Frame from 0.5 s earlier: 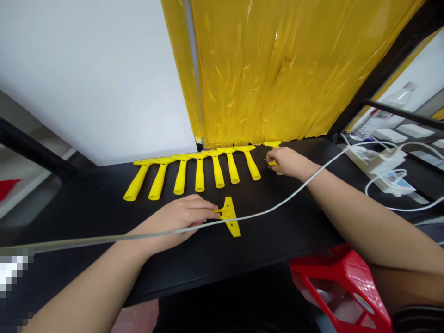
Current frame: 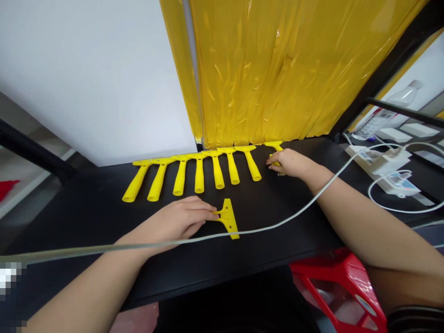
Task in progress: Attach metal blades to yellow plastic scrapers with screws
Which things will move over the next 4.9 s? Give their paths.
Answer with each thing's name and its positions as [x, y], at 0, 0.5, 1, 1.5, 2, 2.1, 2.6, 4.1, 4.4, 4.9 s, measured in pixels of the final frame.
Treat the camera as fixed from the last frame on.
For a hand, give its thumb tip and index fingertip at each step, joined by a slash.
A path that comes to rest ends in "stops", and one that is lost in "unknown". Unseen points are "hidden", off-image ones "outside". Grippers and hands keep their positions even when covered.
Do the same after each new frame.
yellow plastic scraper handle: [220, 215] [220, 214] [220, 215] [220, 215] [220, 215] [220, 215] [219, 216] [197, 183] [201, 179] [266, 151]
yellow plastic clamp plate: [276, 164] [277, 160] [276, 159] [278, 163] [281, 161] [283, 161] [282, 163] [286, 164] stops
left hand: [206, 221]/[222, 221] [205, 220]/[223, 221] [205, 221]/[222, 222] [205, 221]/[223, 222] [205, 220]/[222, 222] [205, 221]/[222, 222] [205, 222]/[222, 223] [208, 185]/[192, 184] [209, 193]/[204, 187] [205, 200]/[208, 202]
right hand: [269, 167]/[266, 166] [279, 172]/[276, 172] [275, 168]/[274, 170] [272, 167]/[268, 168] [277, 165]/[275, 167] [278, 164]/[275, 166] [276, 165]/[271, 164] [202, 231]/[204, 209] [215, 215]/[215, 199] [274, 163]/[276, 162]

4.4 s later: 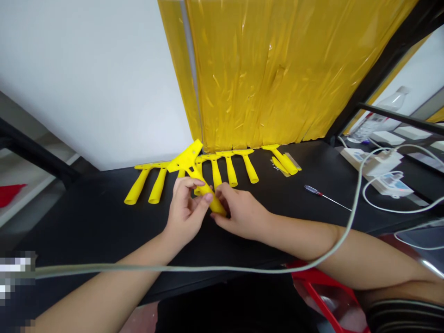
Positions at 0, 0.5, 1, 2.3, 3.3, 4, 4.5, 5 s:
yellow plastic scraper handle: [200, 181] [262, 153] [260, 158] stops
left hand: [207, 195]/[203, 189] [204, 201]/[206, 204] [205, 206]/[210, 209] [206, 209]/[211, 213] stops
right hand: [213, 216]/[213, 201] [271, 166]/[273, 164] [268, 168]/[267, 163] [288, 164]/[285, 159] [265, 168]/[267, 160] [266, 168]/[267, 159] [290, 160]/[285, 157] [284, 155]/[281, 153]

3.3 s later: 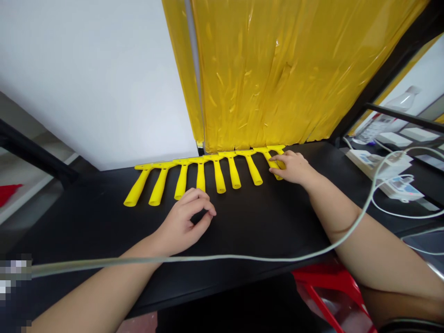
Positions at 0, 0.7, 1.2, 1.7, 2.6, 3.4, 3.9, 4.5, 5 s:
yellow plastic scraper handle: [253, 167] [253, 167] [253, 167] [253, 167] [253, 167] [250, 164] [243, 159] [205, 206] [212, 216]
small screwdriver: [321, 196] [321, 196] [321, 196] [321, 196] [321, 196] [321, 196] [321, 196] [321, 196] [311, 192]
thin metal blade: hidden hidden hidden hidden hidden hidden hidden [202, 166] [235, 201]
left hand: [208, 212]/[213, 218] [209, 211]/[214, 217] [208, 211]/[214, 216] [208, 212]/[213, 217] [208, 212]/[214, 217] [209, 211]/[213, 217] [213, 212]/[218, 210] [208, 199]/[213, 193] [214, 232]/[220, 210]
right hand: [269, 169]/[270, 161] [269, 169]/[270, 160] [294, 161]/[288, 158] [288, 156]/[285, 154] [272, 167]/[270, 163] [252, 174]/[251, 164] [253, 175]/[254, 167] [274, 204]/[271, 197] [310, 194]/[308, 193]

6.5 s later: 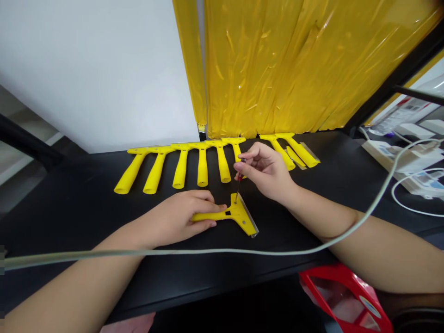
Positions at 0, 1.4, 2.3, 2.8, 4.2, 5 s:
small screwdriver: [239, 180] [242, 181] [241, 181] [264, 176] [256, 196] [262, 197]
thin metal blade: [249, 214] [252, 215] [249, 209] [250, 212] [253, 222] [253, 221]
left hand: [214, 222]/[231, 210] [219, 223]/[226, 216] [217, 219]/[224, 214] [215, 219]/[222, 215] [215, 217]/[222, 211] [215, 216]/[221, 211]
right hand: [235, 166]/[245, 163] [245, 158]/[248, 169] [250, 151]/[249, 160] [265, 150]/[265, 168] [254, 174]/[240, 191] [249, 173]/[253, 204]

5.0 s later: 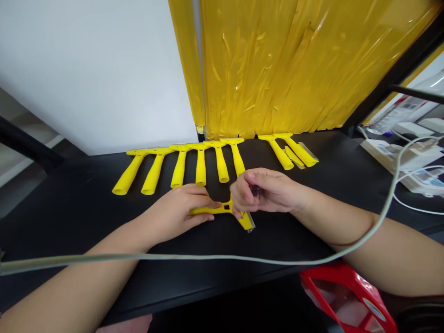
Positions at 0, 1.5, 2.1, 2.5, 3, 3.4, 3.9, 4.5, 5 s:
yellow plastic scraper handle: [219, 208] [220, 209] [220, 209] [219, 208] [219, 206] [219, 206] [219, 203] [219, 205] [213, 198]
small screwdriver: [254, 192] [248, 194] [245, 198] [262, 177] [260, 171] [251, 180] [249, 179] [248, 182] [251, 183]
left hand: [213, 217]/[220, 211] [213, 216]/[220, 210] [213, 216]/[221, 211] [212, 216]/[220, 209] [209, 212]/[219, 203] [212, 213]/[220, 204] [213, 209]/[222, 201] [213, 211]/[222, 205] [206, 204]/[213, 195]
right hand: [245, 171]/[250, 202] [252, 181]/[245, 191] [248, 177]/[250, 196] [272, 133]/[257, 177] [234, 178]/[244, 173] [234, 197]/[233, 181] [233, 195]/[233, 188] [237, 189]/[237, 190] [243, 192]/[247, 195]

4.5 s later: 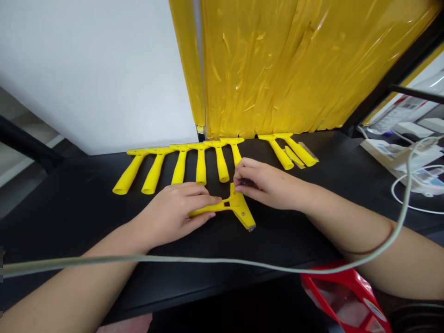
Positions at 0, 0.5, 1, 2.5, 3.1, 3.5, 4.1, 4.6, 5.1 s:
yellow plastic scraper handle: [219, 205] [213, 198] [210, 190] [214, 202] [206, 202] [208, 218] [240, 208] [257, 181] [261, 169]
small screwdriver: [248, 182] [251, 183] [247, 179] [238, 199] [258, 176] [252, 188] [301, 193] [288, 191] [278, 174]
yellow plastic clamp plate: hidden [240, 217] [240, 217] [240, 217] [240, 217] [239, 213] [260, 201] [276, 181] [272, 166]
thin metal blade: [252, 225] [248, 217] [248, 217] [248, 217] [248, 217] [247, 212] [268, 202] [282, 180] [276, 165]
left hand: [213, 211]/[223, 205] [206, 204]/[213, 195] [206, 198]/[211, 189] [212, 211]/[216, 202] [200, 212]/[209, 201] [203, 227]/[214, 222] [234, 214]/[237, 205] [251, 190]/[248, 185] [254, 174]/[249, 171]
right hand: [237, 189]/[237, 190] [243, 192]/[247, 195] [233, 197]/[235, 180] [236, 201]/[236, 204] [259, 189]/[260, 189] [254, 197]/[254, 198] [287, 205]/[284, 192] [285, 191]/[277, 190] [280, 175]/[273, 177]

